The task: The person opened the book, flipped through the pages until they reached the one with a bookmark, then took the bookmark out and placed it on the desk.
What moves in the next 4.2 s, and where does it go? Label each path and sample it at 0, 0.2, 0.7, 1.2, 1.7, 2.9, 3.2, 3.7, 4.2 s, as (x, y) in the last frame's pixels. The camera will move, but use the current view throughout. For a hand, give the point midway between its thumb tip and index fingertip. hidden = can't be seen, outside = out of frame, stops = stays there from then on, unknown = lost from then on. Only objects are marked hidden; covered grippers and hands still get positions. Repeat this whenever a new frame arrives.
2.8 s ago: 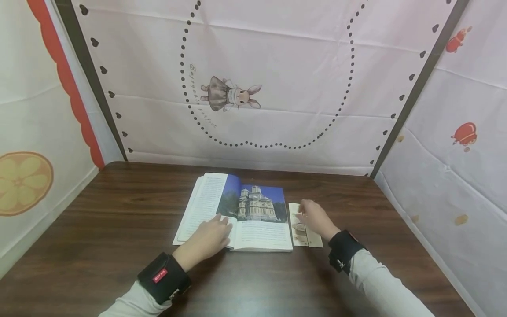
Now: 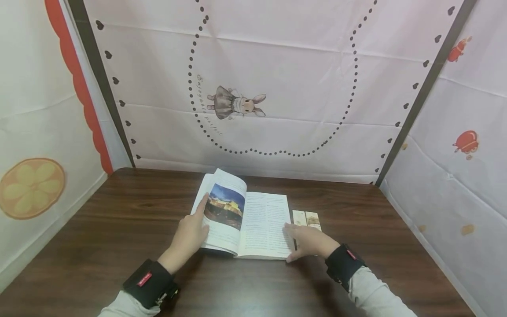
left hand: (197, 210) (205, 215) (217, 235) (226, 234) (234, 241) (193, 218) (205, 214) (225, 236) (236, 239)
right hand: (275, 241) (275, 242) (275, 241) (274, 234) (258, 218) (272, 243) (272, 245) (275, 243) (265, 222)

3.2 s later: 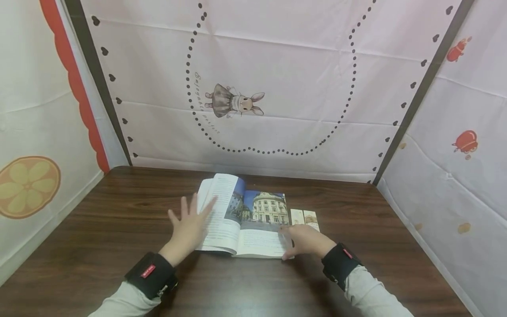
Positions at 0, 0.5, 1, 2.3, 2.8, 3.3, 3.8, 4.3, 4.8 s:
left hand: (203, 213) (223, 235) (234, 238) (221, 234) (227, 237) (234, 240) (219, 221) (202, 213) (224, 237)
right hand: (270, 243) (273, 241) (263, 221) (266, 245) (273, 241) (260, 221) (263, 232) (265, 247) (266, 246)

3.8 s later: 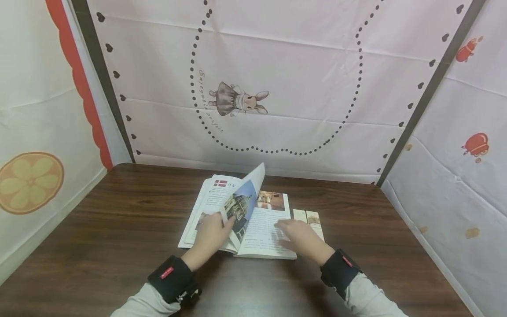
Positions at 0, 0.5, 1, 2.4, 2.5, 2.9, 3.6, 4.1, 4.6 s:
cream bookmark with dark floral drawing: hidden hidden hidden (250, 224) (250, 224) (250, 224) (248, 219) (262, 224) (324, 230)
left hand: (221, 220) (205, 212) (226, 236) (227, 224) (223, 217) (208, 206) (226, 233) stops
right hand: (265, 232) (267, 247) (268, 246) (265, 228) (265, 239) (264, 247) (246, 222) (257, 223) (317, 235)

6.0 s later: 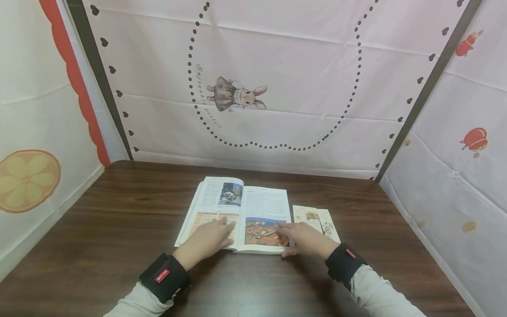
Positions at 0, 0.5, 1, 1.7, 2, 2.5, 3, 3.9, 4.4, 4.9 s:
left hand: (224, 231) (227, 232) (236, 234) (210, 208) (193, 208) (218, 217) (228, 228) (232, 235) (215, 209) (197, 206)
right hand: (267, 241) (270, 235) (258, 217) (263, 229) (266, 239) (266, 240) (273, 236) (260, 207) (268, 228) (271, 240)

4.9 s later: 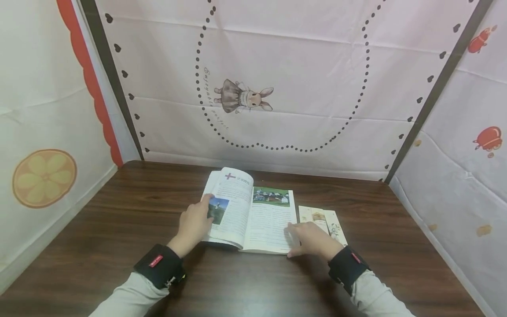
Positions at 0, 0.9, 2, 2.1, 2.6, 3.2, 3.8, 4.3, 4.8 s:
left hand: (204, 206) (236, 233) (233, 224) (231, 220) (206, 201) (227, 226) (228, 224) (241, 232) (231, 226)
right hand: (276, 240) (277, 229) (262, 206) (263, 208) (271, 234) (273, 241) (281, 232) (267, 211) (266, 207)

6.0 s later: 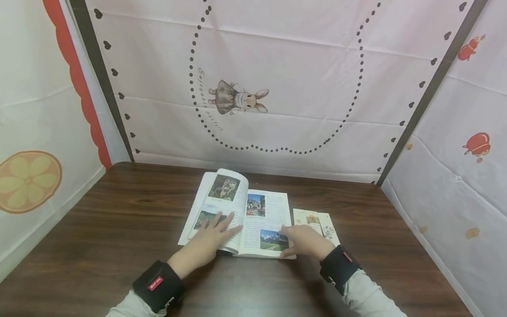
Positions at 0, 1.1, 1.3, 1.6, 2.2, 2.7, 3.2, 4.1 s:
cream bookmark with golden-brown picture: hidden hidden hidden (248, 222) (248, 222) (248, 222) (248, 222) (292, 222)
left hand: (220, 231) (236, 234) (234, 231) (225, 224) (202, 205) (220, 223) stops
right hand: (270, 243) (261, 218) (264, 215) (268, 218) (270, 243) (259, 233) (251, 216) (287, 223)

